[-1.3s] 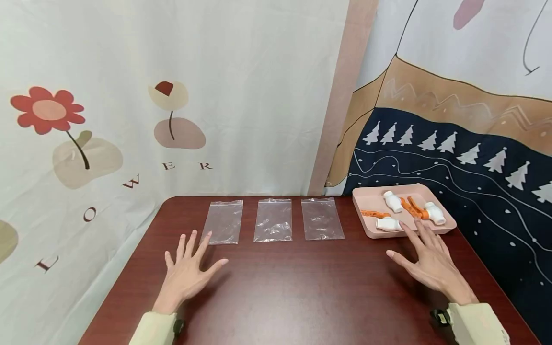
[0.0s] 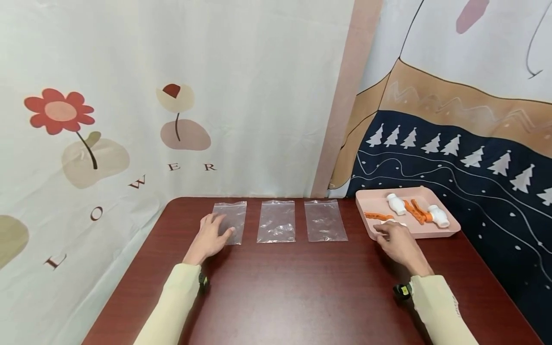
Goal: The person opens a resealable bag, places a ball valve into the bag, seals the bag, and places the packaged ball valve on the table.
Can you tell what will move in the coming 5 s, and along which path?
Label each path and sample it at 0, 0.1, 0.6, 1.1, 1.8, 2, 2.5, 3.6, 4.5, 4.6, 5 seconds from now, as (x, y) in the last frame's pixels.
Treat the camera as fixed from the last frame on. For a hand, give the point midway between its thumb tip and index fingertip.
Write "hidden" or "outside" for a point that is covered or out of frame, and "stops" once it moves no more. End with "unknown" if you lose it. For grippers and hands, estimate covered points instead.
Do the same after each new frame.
clear resealable plastic bag: (227, 222) (227, 222) (228, 223) (227, 226) (227, 237) (228, 241) stops
left hand: (221, 222) (221, 221) (226, 226) (225, 230) (226, 243) (226, 247) (225, 238) (213, 226) (211, 224) (210, 224) (211, 219)

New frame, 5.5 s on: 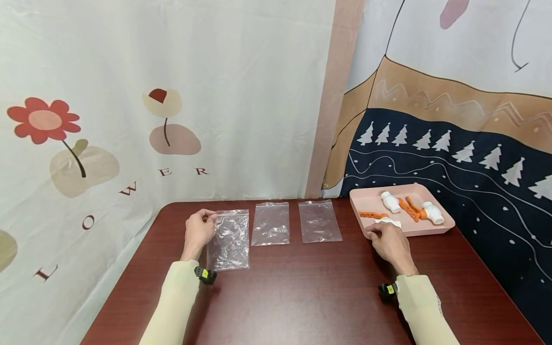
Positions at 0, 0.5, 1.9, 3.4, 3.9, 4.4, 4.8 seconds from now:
clear resealable plastic bag: (229, 240) (239, 236) (277, 238) (301, 241) (306, 245) (310, 250) (313, 256)
left hand: (206, 215) (217, 210) (258, 212) (282, 216) (290, 220) (301, 225) (306, 228)
right hand: (362, 232) (362, 232) (362, 232) (358, 223) (334, 214) (315, 227) (316, 232)

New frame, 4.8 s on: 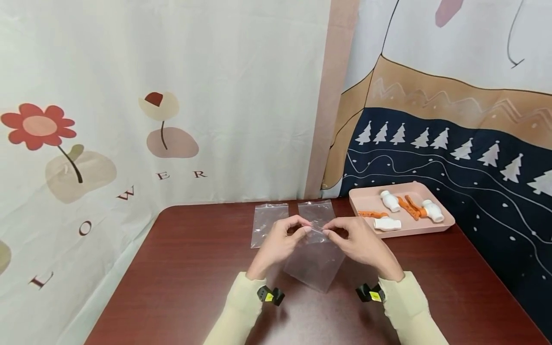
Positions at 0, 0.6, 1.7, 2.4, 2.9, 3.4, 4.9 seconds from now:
clear resealable plastic bag: (313, 257) (314, 257) (313, 240) (315, 237) (313, 236) (314, 237) (308, 243)
left hand: (305, 230) (301, 228) (307, 231) (306, 232) (304, 230) (308, 231) (287, 240)

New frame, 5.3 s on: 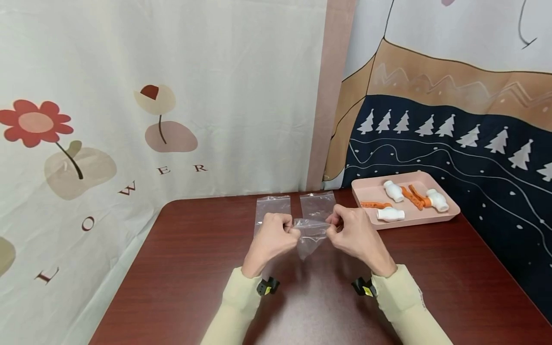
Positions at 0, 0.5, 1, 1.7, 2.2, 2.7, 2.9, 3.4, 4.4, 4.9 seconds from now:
clear resealable plastic bag: (310, 235) (309, 234) (309, 231) (306, 245) (293, 242) stops
white ball valve with orange handle: (386, 213) (386, 213) (386, 213) (386, 213) (386, 213) (386, 213) (386, 213) (385, 211) (383, 207) (381, 198)
left hand: (278, 235) (292, 223) (290, 224) (297, 220) (285, 215) stops
right hand: (327, 227) (321, 230) (326, 225) (321, 224) (327, 210) (355, 199) (362, 199) (370, 209) (370, 209) (369, 198)

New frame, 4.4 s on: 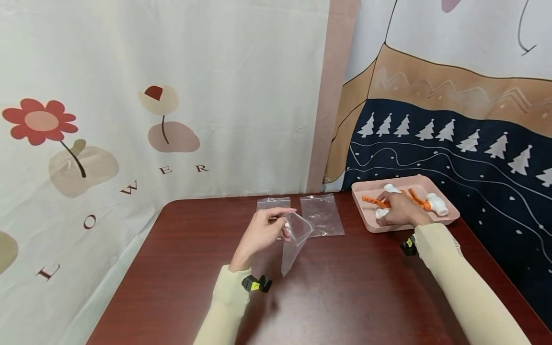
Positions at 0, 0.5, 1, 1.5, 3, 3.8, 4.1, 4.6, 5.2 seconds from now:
white ball valve with orange handle: (382, 209) (380, 200) (369, 199) (351, 203) (314, 210) (300, 227) (301, 226) (299, 228) (299, 231)
right hand: (370, 212) (369, 200) (360, 198) (342, 200) (308, 210) (291, 230) (292, 229) (291, 231) (292, 233)

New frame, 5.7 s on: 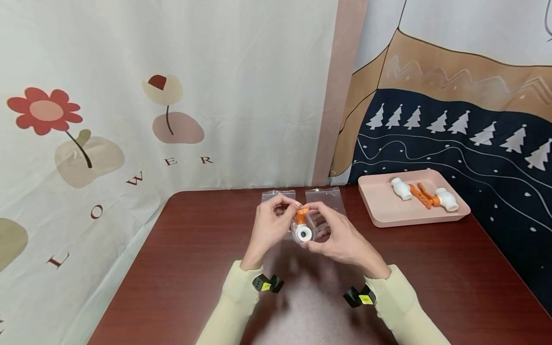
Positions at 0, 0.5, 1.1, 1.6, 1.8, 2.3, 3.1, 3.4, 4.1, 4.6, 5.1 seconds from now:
clear resealable plastic bag: (303, 230) (302, 230) (302, 229) (307, 233) (310, 235) (316, 236) (323, 232) (323, 233) (323, 229) (322, 229) (314, 234)
white ball valve with orange handle: (303, 228) (301, 231) (298, 236) (305, 244) (313, 245) (321, 248) (327, 240) (326, 241) (326, 238) (323, 239) (313, 244)
left hand: (291, 206) (291, 205) (285, 204) (280, 210) (280, 212) (286, 225) (298, 224) (298, 219) (296, 211) (297, 214) (308, 219)
right hand: (295, 228) (299, 226) (294, 245) (309, 234) (314, 234) (322, 229) (336, 218) (338, 217) (340, 214) (338, 214) (318, 221)

